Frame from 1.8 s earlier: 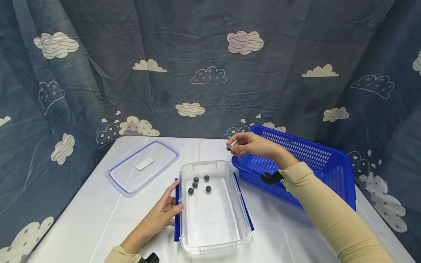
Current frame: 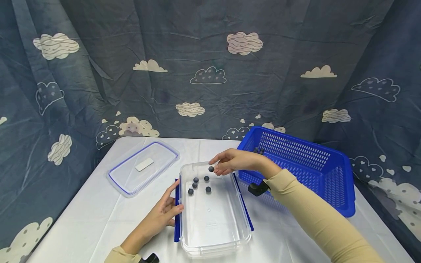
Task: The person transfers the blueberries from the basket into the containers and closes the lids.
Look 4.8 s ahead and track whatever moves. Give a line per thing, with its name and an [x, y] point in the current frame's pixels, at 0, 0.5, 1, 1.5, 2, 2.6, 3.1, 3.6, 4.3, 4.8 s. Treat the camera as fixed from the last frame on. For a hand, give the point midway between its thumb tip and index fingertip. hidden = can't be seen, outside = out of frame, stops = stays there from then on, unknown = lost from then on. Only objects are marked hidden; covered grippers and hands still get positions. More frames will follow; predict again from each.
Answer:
blueberry: [211, 169] [197, 193] stops
right hand: [219, 166] [219, 166] [221, 162] [231, 153] [240, 147] [251, 142] [258, 143] [259, 152] [260, 154] [267, 151]

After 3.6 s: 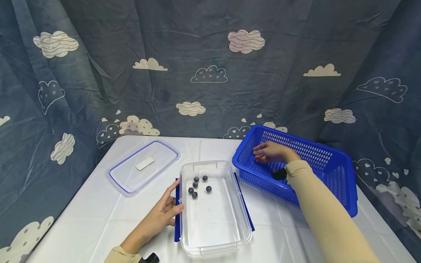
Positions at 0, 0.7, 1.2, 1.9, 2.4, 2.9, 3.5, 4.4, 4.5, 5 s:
blueberry: hidden hidden [261, 152] [260, 152] [259, 150] [257, 148] [247, 146] [229, 150] [226, 151] [213, 161]
right hand: [260, 152] [261, 154] [268, 151] [267, 153] [265, 149] [262, 147] [252, 145] [235, 149] [232, 151] [220, 159]

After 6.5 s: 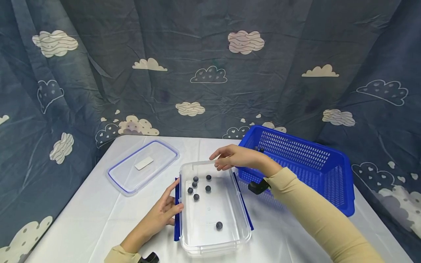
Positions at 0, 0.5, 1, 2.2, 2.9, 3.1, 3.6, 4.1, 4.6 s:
right hand: [220, 160] [236, 148] [256, 141] [260, 151] [260, 152] [260, 152] [262, 153] [259, 150] [256, 147]

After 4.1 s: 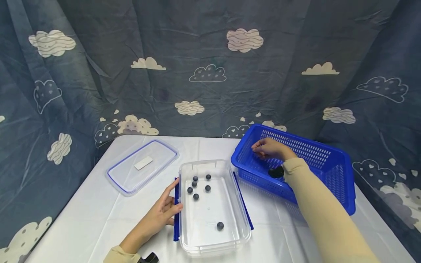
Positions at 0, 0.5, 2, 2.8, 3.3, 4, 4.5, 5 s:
blueberry: [254, 150] [252, 147] [242, 147] [217, 160] [202, 170] [200, 179] stops
right hand: [259, 149] [256, 146] [248, 147] [223, 158] [209, 168] [205, 176] [210, 170] [218, 156]

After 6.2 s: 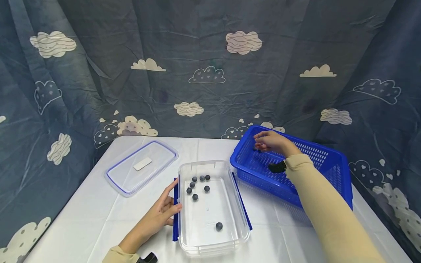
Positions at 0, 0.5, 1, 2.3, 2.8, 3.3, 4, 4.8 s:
blueberry: [260, 150] [260, 150] hidden [260, 151] [260, 150] [255, 147] [247, 147] [228, 155]
right hand: [261, 139] [265, 147] [264, 150] [265, 153] [266, 149] [261, 146] [253, 145] [235, 153]

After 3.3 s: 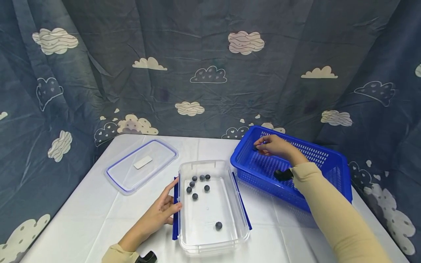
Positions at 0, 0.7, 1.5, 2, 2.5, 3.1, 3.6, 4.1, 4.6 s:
blueberry: [256, 147] [248, 146] [230, 155] [210, 167] [199, 181] [195, 191] stops
right hand: [261, 146] [254, 146] [236, 153] [217, 165] [204, 180] [203, 179] [209, 168] [218, 154] [235, 142]

